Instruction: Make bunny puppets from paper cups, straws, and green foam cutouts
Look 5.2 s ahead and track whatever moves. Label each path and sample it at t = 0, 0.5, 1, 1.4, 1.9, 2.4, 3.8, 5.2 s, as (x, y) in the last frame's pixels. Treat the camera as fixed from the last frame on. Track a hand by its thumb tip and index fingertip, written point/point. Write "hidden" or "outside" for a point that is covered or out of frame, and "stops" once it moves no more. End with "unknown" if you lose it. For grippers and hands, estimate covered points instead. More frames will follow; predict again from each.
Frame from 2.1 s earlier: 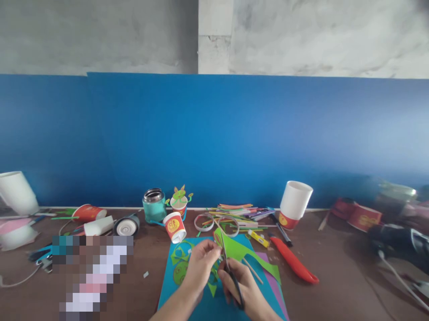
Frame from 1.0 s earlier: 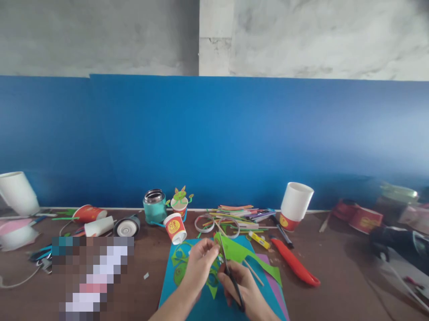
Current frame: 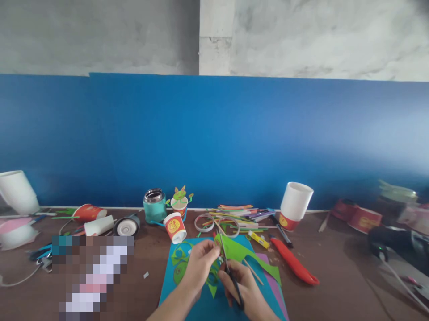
left hand: (222, 247)/(220, 254) (224, 248)/(219, 256) (222, 252)/(220, 257) (220, 255)/(219, 259) (222, 249)/(218, 253) (219, 254)/(215, 255) (208, 250)/(209, 249) (192, 291)/(195, 269)
right hand: (215, 271)/(220, 280) (216, 272)/(222, 281) (216, 272)/(222, 281) (214, 275)/(223, 286) (214, 273)/(222, 283) (213, 275)/(222, 286) (217, 272)/(223, 281) (232, 279)/(231, 266)

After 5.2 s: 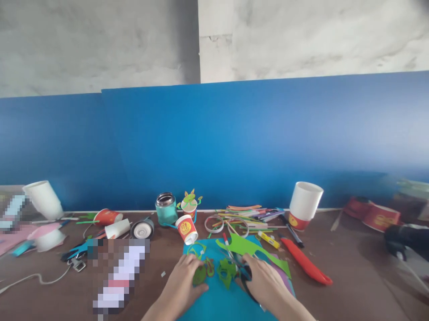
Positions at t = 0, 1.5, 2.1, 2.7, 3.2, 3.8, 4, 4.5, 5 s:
red paper cup with blue straws: (187, 230) (187, 230) (187, 230) (187, 230) (184, 235) (203, 247) (210, 247) (207, 246) (204, 248)
large green foam offcut: (252, 248) (249, 243) (256, 237) stops
left hand: (206, 289)/(207, 268) (198, 282)/(201, 265) (199, 284)/(202, 264) (191, 262)/(194, 250) (180, 240)/(183, 236) (211, 260)/(204, 231) (219, 263)/(214, 233) (219, 260)/(213, 231) (209, 255)/(208, 232)
right hand: (244, 278)/(242, 266) (251, 259)/(246, 260) (215, 266)/(209, 263) (212, 255)/(205, 251) (189, 244)/(193, 235) (215, 232)/(212, 216) (213, 239)/(212, 240) (211, 238)/(209, 238) (217, 225)/(210, 225)

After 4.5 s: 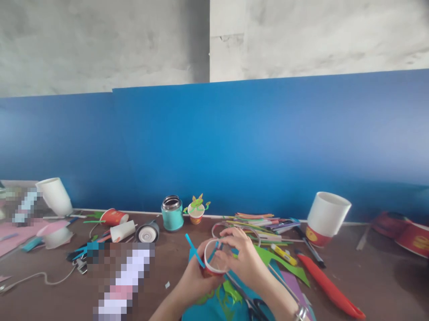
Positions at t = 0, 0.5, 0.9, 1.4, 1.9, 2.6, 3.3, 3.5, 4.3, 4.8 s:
red paper cup with blue straws: (216, 259) (213, 262) (208, 256) (209, 259) (204, 256) (203, 260) (207, 241) (212, 235) (196, 241) (194, 243)
large green foam offcut: (280, 263) (280, 263) (280, 263) (280, 263) (280, 263) (280, 263) (280, 263) (280, 263) (265, 255) (266, 240)
left hand: (228, 276)/(221, 241) (218, 270)/(216, 241) (212, 257)/(209, 235) (211, 261)/(210, 236) (209, 262)/(209, 236) (208, 266)/(214, 244) (201, 254)/(194, 234) (211, 260)/(198, 229) (197, 250)/(187, 231) (205, 300)/(206, 275)
right hand: (219, 250)/(217, 249) (226, 236)/(219, 235) (223, 246)/(224, 252) (220, 242)/(218, 248) (218, 244)/(216, 245) (215, 258)/(213, 234) (246, 259)/(239, 264) (246, 266)/(238, 269) (256, 263)/(249, 252) (261, 242)/(257, 246)

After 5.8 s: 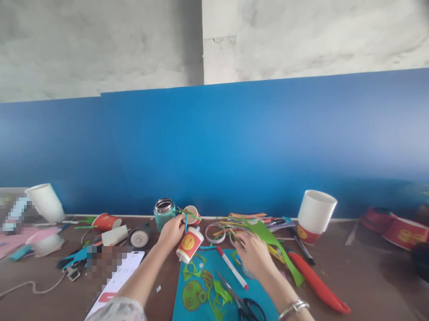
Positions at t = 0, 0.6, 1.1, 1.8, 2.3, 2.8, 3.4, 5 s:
red paper cup with blue straws: (190, 244) (202, 240) (194, 237) (193, 243) (188, 242) (189, 248) (185, 251) (181, 255)
paper cup puppet with green bunny: (191, 216) (189, 211) (196, 210) (204, 220) (204, 220) (196, 208) (188, 210) (189, 219)
left hand: (182, 224)/(186, 219) (186, 216)/(189, 220) (173, 216)/(179, 210) (184, 209)/(180, 203) (186, 254)/(176, 229) (184, 262)/(181, 240) (181, 261)/(178, 243) (179, 225)/(181, 210)
right hand: (237, 243)/(232, 239) (209, 242)/(208, 245) (199, 237)/(192, 238) (200, 230)/(195, 229) (213, 220)/(214, 222) (192, 217)/(190, 213) (180, 221)/(174, 218) (202, 200)/(202, 201)

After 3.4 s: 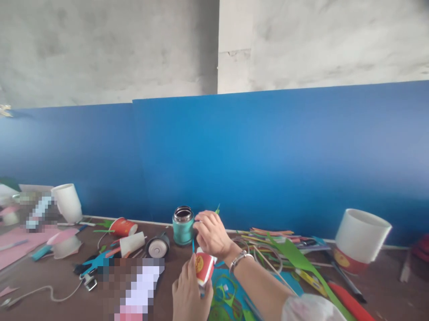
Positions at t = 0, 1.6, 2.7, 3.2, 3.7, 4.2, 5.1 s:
red paper cup with blue straws: (204, 267) (201, 272) (194, 274) (206, 268) (221, 262) (217, 249) (220, 255)
paper cup puppet with green bunny: (209, 221) (209, 230) (215, 229) (226, 229) (211, 223) (209, 220) (212, 223)
left hand: (199, 278)/(195, 257) (199, 237)/(200, 221) (212, 222)/(206, 218) (229, 222)/(227, 217) (206, 213)/(202, 211) (200, 211)/(196, 200) (209, 224)/(209, 208)
right hand: (200, 232)/(193, 228) (221, 210)/(219, 211) (203, 267)/(206, 267) (201, 266)/(204, 272) (225, 250)/(225, 249) (224, 243)/(220, 240) (232, 245)/(223, 234)

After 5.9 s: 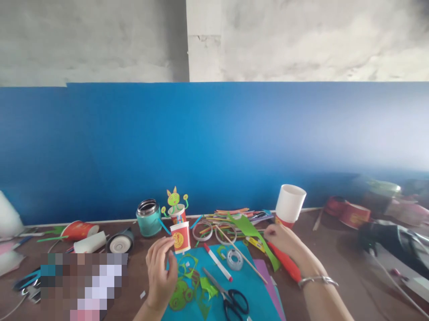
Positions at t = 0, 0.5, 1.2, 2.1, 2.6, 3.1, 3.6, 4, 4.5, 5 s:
thin white tape roll: (202, 231) (202, 231) (202, 231) (202, 231) (215, 230) (209, 233) (212, 234) (207, 239) (210, 243) (205, 233)
left hand: (171, 252)/(175, 242) (182, 262)/(192, 255) (178, 258)/(187, 251) (180, 257)/(190, 252) (182, 257)/(192, 251) (202, 242)/(204, 223) (201, 243)/(207, 234) (199, 241)/(202, 232) (207, 244)/(208, 236) (202, 237)/(200, 240)

